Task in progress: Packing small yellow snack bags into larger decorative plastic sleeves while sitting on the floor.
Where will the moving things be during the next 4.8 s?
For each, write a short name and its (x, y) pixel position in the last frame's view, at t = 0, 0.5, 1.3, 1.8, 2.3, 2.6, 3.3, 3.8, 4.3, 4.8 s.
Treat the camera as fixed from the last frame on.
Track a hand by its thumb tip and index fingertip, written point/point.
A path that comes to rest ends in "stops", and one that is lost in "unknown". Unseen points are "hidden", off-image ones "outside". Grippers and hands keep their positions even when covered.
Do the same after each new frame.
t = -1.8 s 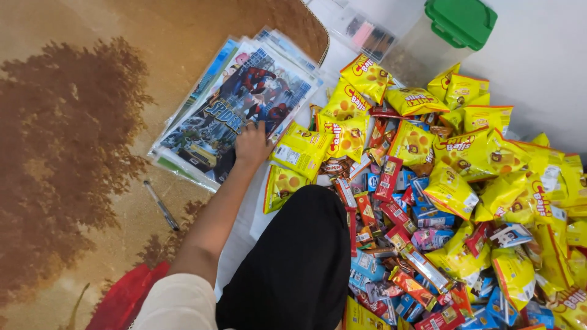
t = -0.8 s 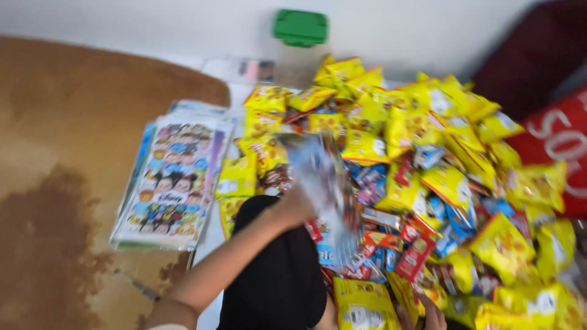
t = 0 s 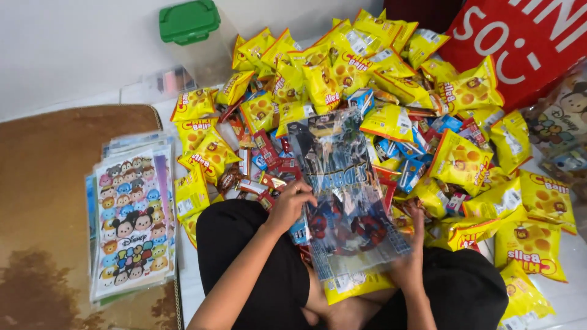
Spider-Man plastic sleeve: (344, 192) (343, 208) (335, 192) (330, 196) (331, 197) (327, 194) (322, 194) (319, 193) stops
blue snack packet: (410, 176) (410, 176) (410, 176) (410, 176) (410, 176) (410, 176) (411, 163) (413, 193) (331, 235) (328, 231)
left hand: (308, 196)/(313, 205) (313, 243)/(331, 205) (302, 206)/(316, 201) (323, 275)/(319, 273) (300, 249)/(311, 248) (297, 233)/(313, 223) (294, 225)/(301, 211) (297, 227)/(304, 213) (292, 233)/(304, 215) (292, 234)/(305, 215)
right hand: (380, 243)/(420, 212) (389, 276)/(381, 255) (371, 242)/(383, 239) (354, 257)/(363, 249) (345, 248)/(356, 242) (395, 221)/(396, 195) (407, 190)/(399, 168) (428, 206)/(438, 198) (336, 240)/(351, 231) (354, 236)/(342, 224)

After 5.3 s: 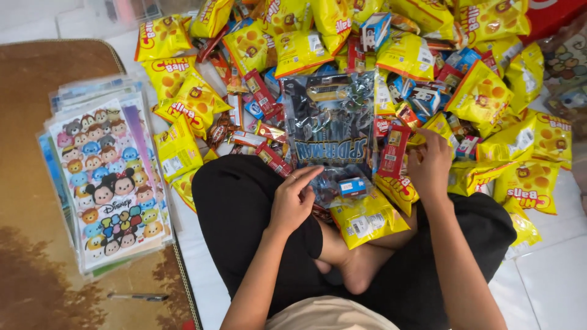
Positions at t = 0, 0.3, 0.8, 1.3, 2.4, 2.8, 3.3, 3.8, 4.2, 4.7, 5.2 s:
brown snack bar: (423, 155) (420, 154) (383, 167) hidden (331, 196) (331, 196) (331, 196) (331, 196) (331, 196) (331, 196) hidden
red snack packet: (393, 151) (393, 151) (393, 151) (393, 151) (411, 185) (339, 188) (337, 183) (336, 178) stops
small red and gold snack bar: (409, 116) (409, 116) (409, 116) (409, 116) (409, 116) (409, 116) (409, 116) (409, 116) (406, 121) (407, 131) (328, 194)
right hand: (411, 154)/(418, 128) (421, 155)/(428, 148) (411, 184)/(409, 182) (336, 190)/(341, 191) (428, 189)/(436, 197) (344, 190)/(346, 187) (327, 188)/(331, 186) (395, 143)/(400, 133) (403, 129)/(415, 114) (424, 134)/(427, 133) (327, 196)/(328, 194)

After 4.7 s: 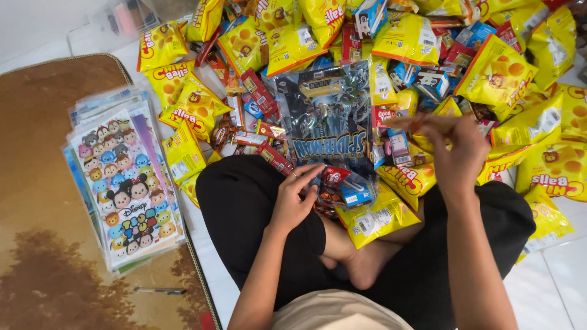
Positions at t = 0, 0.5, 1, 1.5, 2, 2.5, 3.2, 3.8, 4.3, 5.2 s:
Spider-Man plastic sleeve: (328, 136) (327, 137) (327, 139) (328, 137) (328, 137) (331, 137) (330, 128) (326, 140) (331, 137) (398, 186)
small red and gold snack bar: (408, 123) (328, 193) (331, 185) (331, 185) hidden hidden hidden hidden hidden hidden
small purple candy packet: (378, 156) (378, 156) (387, 150) (377, 174) hidden hidden hidden hidden hidden hidden
left hand: (315, 185)/(324, 166) (315, 189)/(325, 167) (316, 189)/(326, 168) (315, 189)/(325, 166) (319, 190)/(329, 169) (312, 175)/(317, 159) (289, 134)/(291, 135) (348, 189)/(352, 187) (322, 212)/(310, 201) (262, 192)/(262, 192)
right hand: (427, 125)/(430, 124) (327, 195)/(328, 192) (391, 160)/(389, 142) (374, 176)/(383, 174) (340, 203)/(335, 199) (344, 192)/(339, 185) (346, 190)/(341, 177) (363, 180)/(351, 173) (390, 181)/(380, 180) (521, 145)/(567, 144)

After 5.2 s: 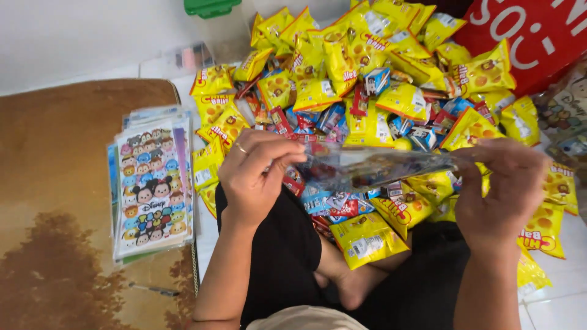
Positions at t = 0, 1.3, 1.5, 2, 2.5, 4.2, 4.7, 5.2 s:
Spider-Man plastic sleeve: (385, 167) (395, 129) (383, 127) (398, 118) (370, 124) (363, 137) stops
left hand: (300, 150)/(300, 150) (348, 200)/(338, 178) (342, 197)/(333, 174) (350, 181)/(331, 155) (335, 191)/(331, 168) unknown
right hand: (470, 158)/(494, 155) (363, 208)/(371, 197) (362, 213)/(365, 198) (358, 209)/(356, 188) (364, 201)/(370, 194) (366, 194)/(375, 186) (366, 197)/(374, 186) (363, 200)/(368, 185)

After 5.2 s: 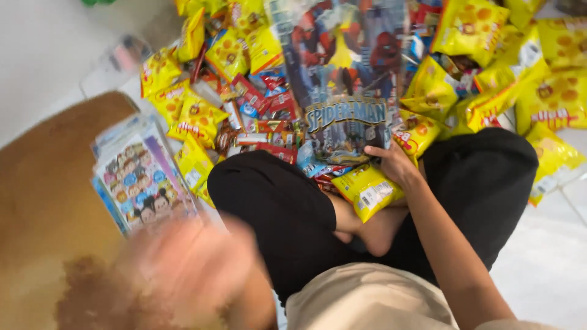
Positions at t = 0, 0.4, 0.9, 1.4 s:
left hand: (129, 262)/(139, 285) (342, 153)/(317, 133) (361, 156)/(322, 132) (350, 156)/(332, 131)

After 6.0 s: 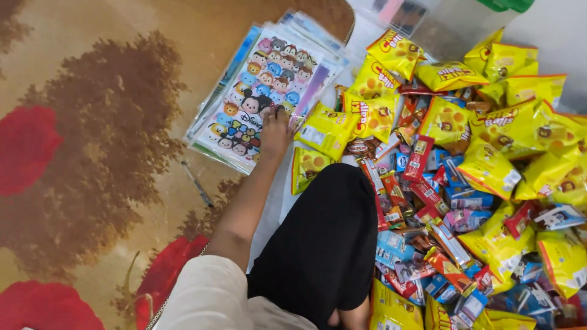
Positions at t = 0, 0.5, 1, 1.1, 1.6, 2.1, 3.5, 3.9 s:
Disney Tsum Tsum plastic sleeve: (260, 96) (258, 100) (427, 197) (439, 256) (461, 295) (454, 282) (480, 279) (492, 292)
left hand: (291, 127)/(283, 110) (281, 114)/(280, 110) (420, 212)/(432, 224) (435, 249)/(438, 260) (433, 293)/(433, 291) (448, 250)/(453, 252) (424, 306)/(433, 311) (421, 284)/(437, 292)

